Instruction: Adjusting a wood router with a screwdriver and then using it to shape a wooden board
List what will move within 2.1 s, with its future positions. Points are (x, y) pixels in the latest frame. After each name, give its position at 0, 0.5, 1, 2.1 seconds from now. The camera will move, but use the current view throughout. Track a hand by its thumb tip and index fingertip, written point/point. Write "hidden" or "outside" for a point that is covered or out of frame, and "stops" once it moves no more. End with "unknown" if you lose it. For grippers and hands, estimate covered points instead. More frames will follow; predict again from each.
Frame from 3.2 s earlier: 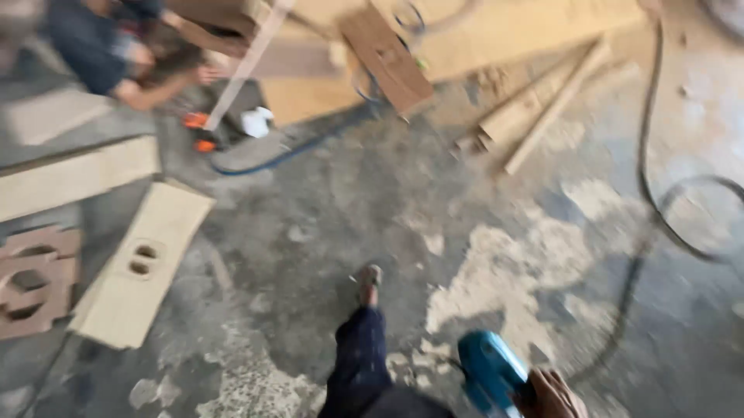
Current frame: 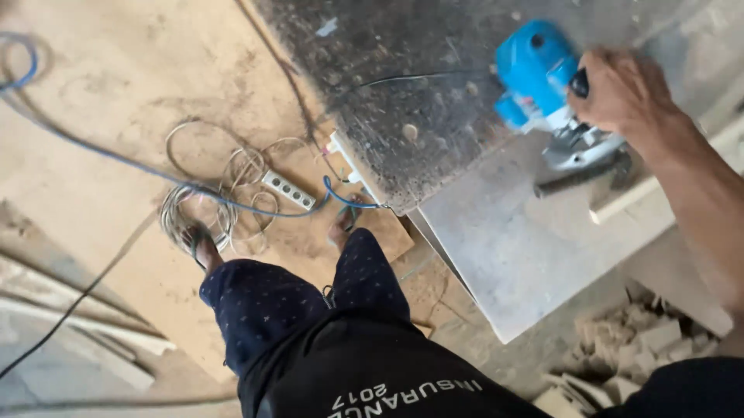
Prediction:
blue wood router: (556, 95) (530, 61) (498, 103) (485, 134)
black power cord with plug: hidden (178, 366) (100, 308) (282, 254)
right hand: (575, 89)/(596, 67) (498, 108)/(503, 93) (465, 142)/(468, 144) (277, 266)/(275, 269)

